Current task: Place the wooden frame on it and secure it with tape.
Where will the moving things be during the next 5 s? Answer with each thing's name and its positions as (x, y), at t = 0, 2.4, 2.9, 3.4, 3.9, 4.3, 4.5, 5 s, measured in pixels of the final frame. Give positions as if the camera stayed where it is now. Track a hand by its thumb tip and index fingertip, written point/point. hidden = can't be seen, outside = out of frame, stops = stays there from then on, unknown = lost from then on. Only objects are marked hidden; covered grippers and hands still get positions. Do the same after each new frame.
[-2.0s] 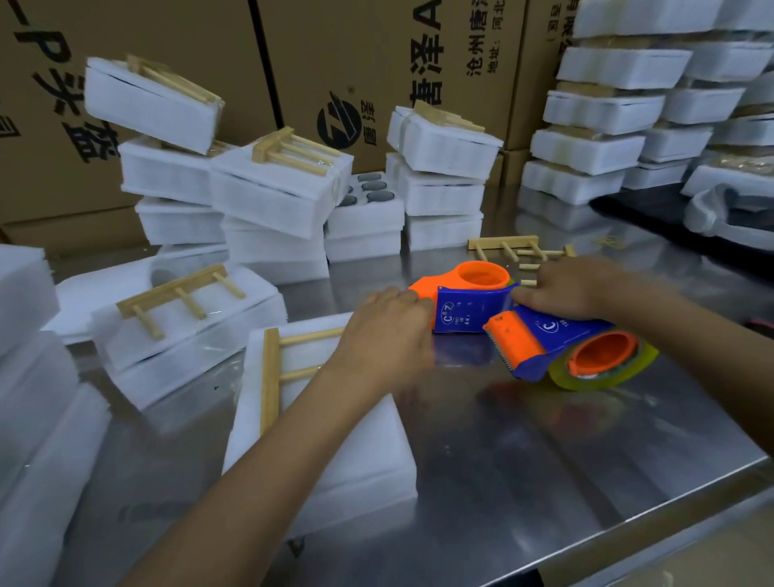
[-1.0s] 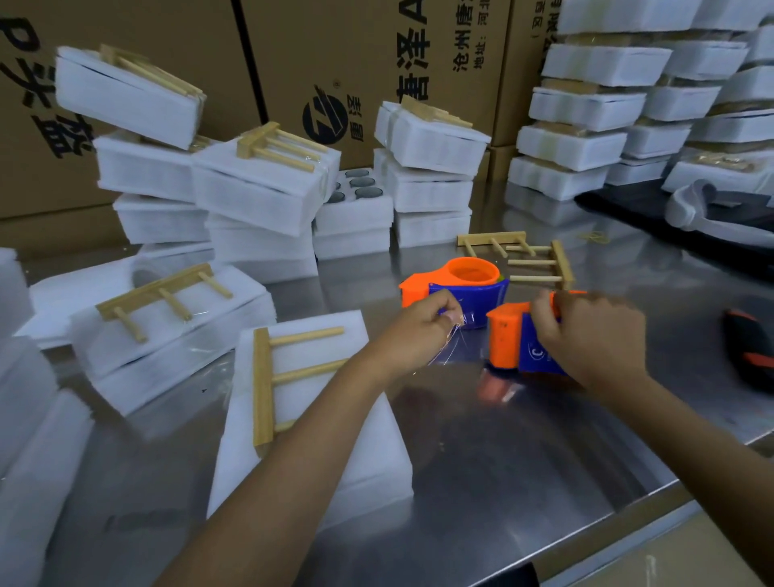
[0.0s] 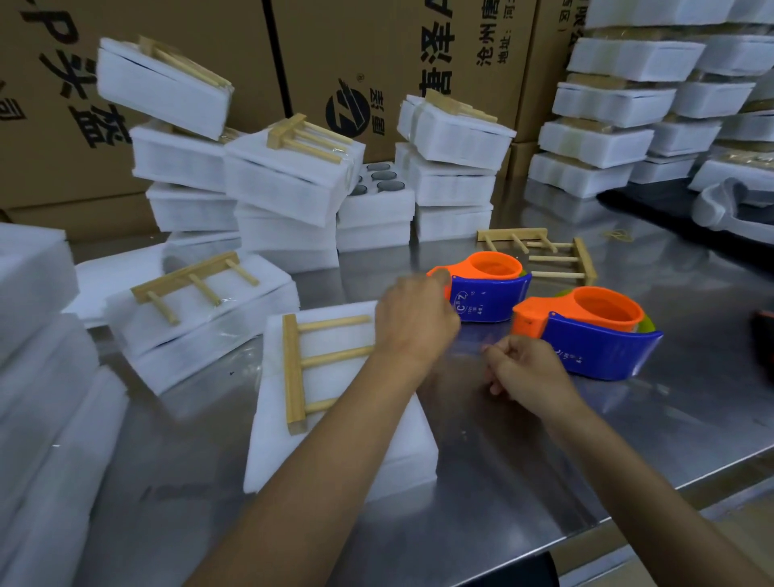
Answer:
white foam box: (339, 405) hidden hidden (319, 366) (263, 314) (274, 324) (318, 322) (323, 248)
three-peg wooden frame: (312, 366) hidden hidden (288, 336) (268, 254) (281, 270) (314, 273) (315, 205)

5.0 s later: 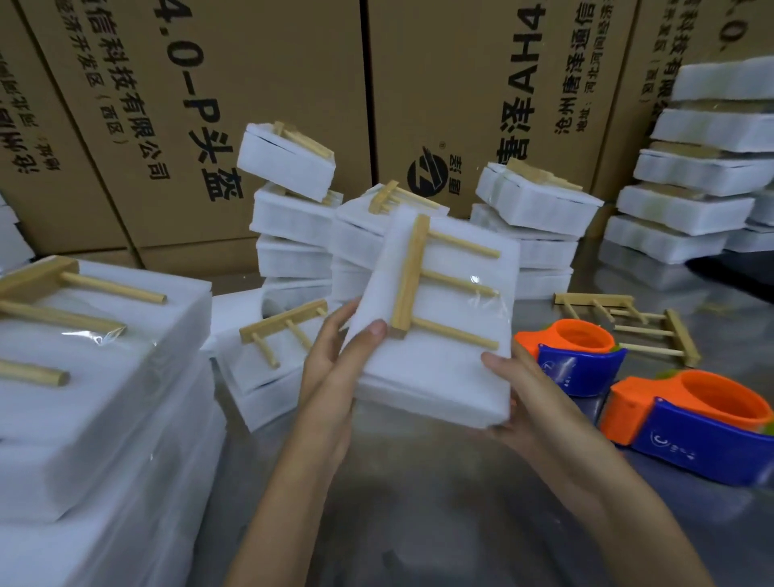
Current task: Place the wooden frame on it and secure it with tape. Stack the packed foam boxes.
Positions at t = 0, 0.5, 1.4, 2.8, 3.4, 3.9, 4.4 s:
white foam box: (435, 317) (523, 145) (547, 152) stops
three-peg wooden frame: (433, 278) (523, 102) (546, 120) stops
white foam box with cups: (459, 253) (459, 253) (459, 253) (459, 236) (453, 242) (462, 252) (465, 284)
left hand: (378, 323)/(369, 299) (510, 169)/(489, 146) (542, 160)/(512, 116) (458, 263)/(462, 236) (418, 225)/(414, 205) (430, 238)/(424, 224) (449, 255)/(454, 241)
right hand: (476, 356)/(472, 326) (567, 140)/(558, 154) (593, 124)/(569, 164) (445, 275)/(442, 245) (454, 272)/(443, 250) (455, 287)/(442, 259) (471, 308)/(452, 275)

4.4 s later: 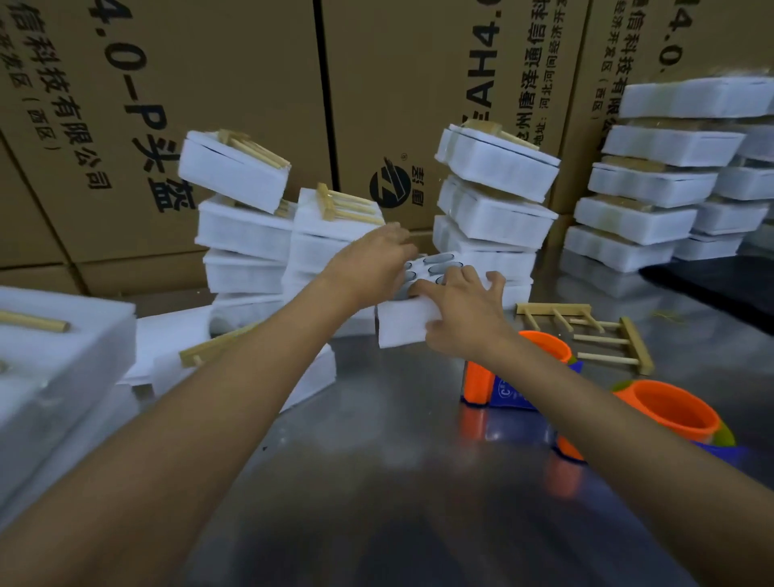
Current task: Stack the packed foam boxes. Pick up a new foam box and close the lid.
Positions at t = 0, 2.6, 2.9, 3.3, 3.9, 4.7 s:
white foam box with cups: (421, 300) (400, 510) (400, 510) (400, 510) (398, 498) (400, 493)
white foam lid sheet: hidden (226, 328) (368, 424) (394, 438) (397, 431) (399, 432)
three-peg wooden frame: (556, 316) (556, 316) (556, 316) (556, 316) (552, 313) (527, 274)
left hand: (403, 269)/(410, 255) (293, 377)/(309, 397) (300, 362)/(325, 380) (349, 400)/(349, 378) (326, 376)/(324, 396) (324, 378)/(332, 388)
right hand: (427, 325)/(407, 290) (266, 283)/(274, 266) (418, 406)/(424, 377) (435, 409)/(445, 407) (555, 334)/(570, 337) (572, 262)/(563, 269)

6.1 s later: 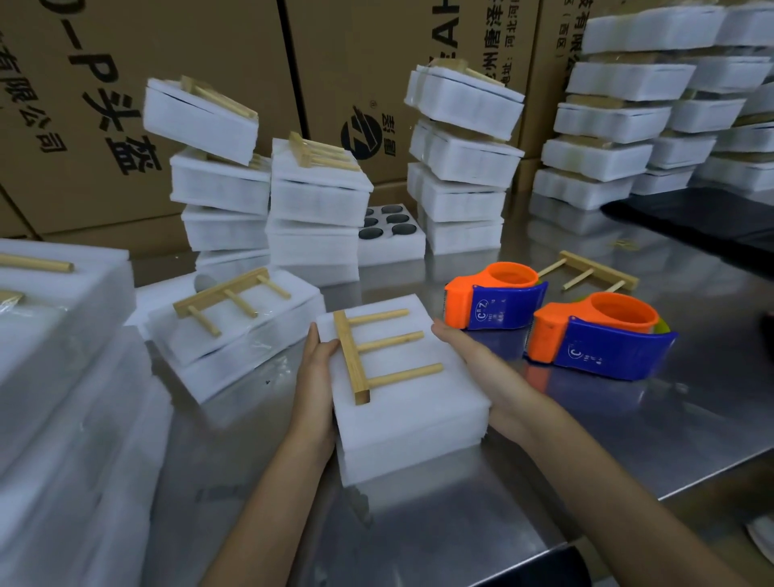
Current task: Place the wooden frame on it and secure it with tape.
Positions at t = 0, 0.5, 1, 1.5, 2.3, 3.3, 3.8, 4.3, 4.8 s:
orange and blue tape dispenser: (601, 335) (601, 334) (601, 338) (531, 299) (488, 292) (583, 319) (564, 324) stops
left hand: (346, 338)/(357, 316) (326, 329)/(316, 314) (344, 282)/(361, 267) (484, 303)/(530, 296) (418, 278)/(428, 280) (219, 341)/(217, 356) (307, 377)/(275, 387) (325, 385)/(326, 349) (318, 320)/(296, 280)
right hand: (429, 326)/(425, 323) (581, 287)/(603, 306) (623, 287)/(617, 325) (572, 237)/(529, 270) (493, 219)/(503, 260) (533, 257)/(552, 273) (512, 269)/(543, 290) stops

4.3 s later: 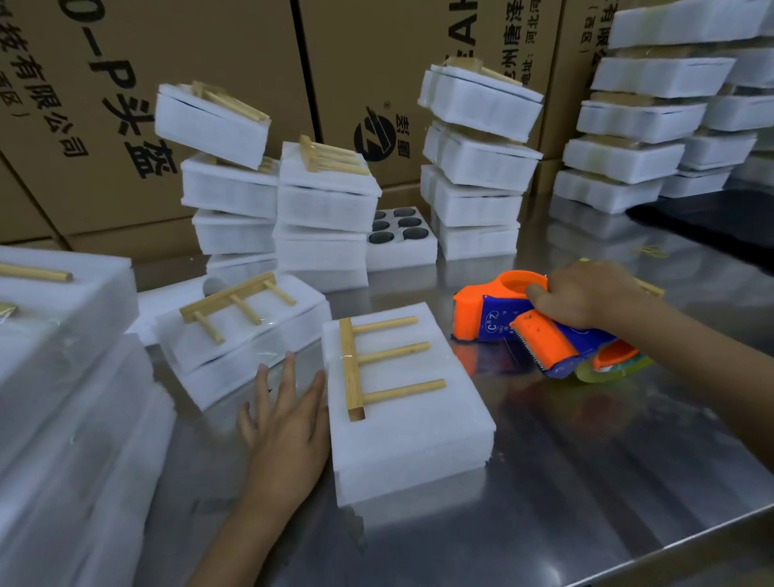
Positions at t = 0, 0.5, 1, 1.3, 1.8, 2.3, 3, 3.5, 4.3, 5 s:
orange and blue tape dispenser: (577, 339) (575, 339) (569, 335) (586, 333) (581, 336) (592, 334) (635, 367) stops
white foam box with cups: (409, 426) (409, 426) (409, 426) (409, 426) (409, 426) (409, 426) (409, 426) (409, 426) (381, 361) (228, 301)
white foam lid sheet: (405, 381) (405, 381) (405, 381) (405, 381) (405, 381) (405, 381) (405, 381) (405, 381) (373, 338) (210, 266)
three-peg wooden frame: (371, 361) (371, 361) (371, 361) (371, 361) (371, 361) (371, 361) (371, 361) (371, 361) (346, 312) (185, 250)
left hand: (325, 397)/(328, 359) (318, 331)/(297, 290) (481, 319)/(467, 346) (492, 322)/(470, 348) (513, 333)/(510, 338) (508, 325)/(513, 327) (491, 338)/(497, 344) (479, 323)/(493, 311) (308, 297)/(313, 282) (198, 347)/(245, 343)
right hand: (525, 279)/(563, 304) (527, 276)/(565, 303) (534, 273)/(561, 293) (544, 272)/(569, 289) (549, 271)/(574, 297) (569, 279)/(589, 313) (542, 340)/(534, 313) (484, 356)/(475, 337) (436, 312)/(423, 309) (254, 238)/(246, 253)

